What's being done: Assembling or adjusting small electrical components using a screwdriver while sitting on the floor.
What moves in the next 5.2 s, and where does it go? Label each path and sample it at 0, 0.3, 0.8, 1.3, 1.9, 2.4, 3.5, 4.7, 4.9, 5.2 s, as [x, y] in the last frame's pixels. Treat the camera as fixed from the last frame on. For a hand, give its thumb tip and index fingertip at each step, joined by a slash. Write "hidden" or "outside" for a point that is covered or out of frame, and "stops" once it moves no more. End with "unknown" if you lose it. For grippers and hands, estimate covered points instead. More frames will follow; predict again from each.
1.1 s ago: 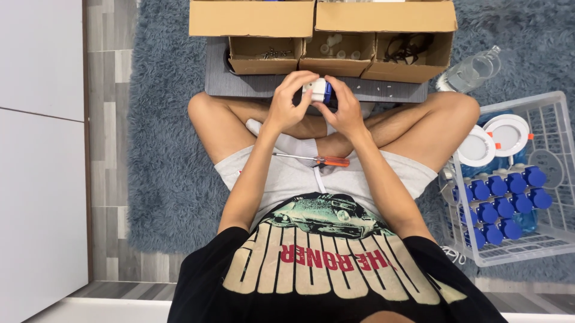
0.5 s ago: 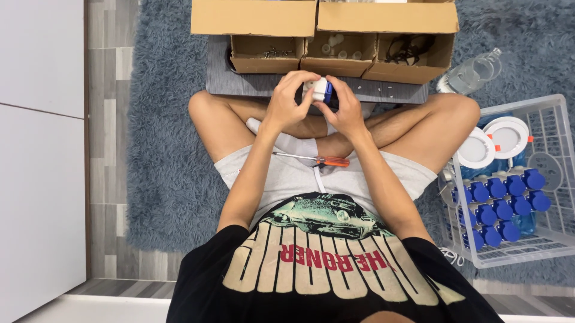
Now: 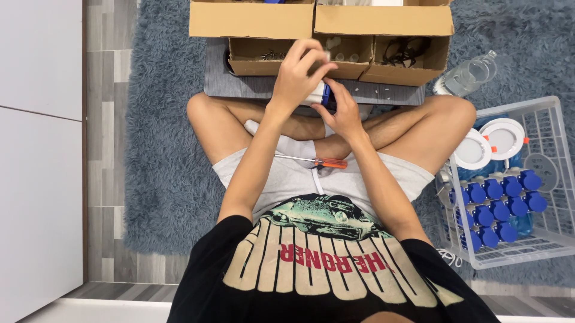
orange-handled screwdriver: [320, 161] [320, 161] [320, 161] [316, 161] [335, 156] [384, 123] [381, 115] stops
left hand: [332, 66]/[324, 64] [335, 90]/[329, 85] [328, 99]/[324, 88] [327, 99]/[325, 89] [325, 100]/[322, 89] [324, 103]/[322, 90] [324, 102]/[322, 89] [317, 106]/[325, 83] stops
right hand: [313, 105]/[327, 78] [316, 103]/[327, 80] [355, 164]/[356, 155] [322, 170]/[320, 157] [345, 161]/[343, 151] [402, 126]/[403, 119] [406, 110]/[398, 112] [402, 107]/[395, 106] [398, 110]/[401, 102] [403, 105]/[397, 106]

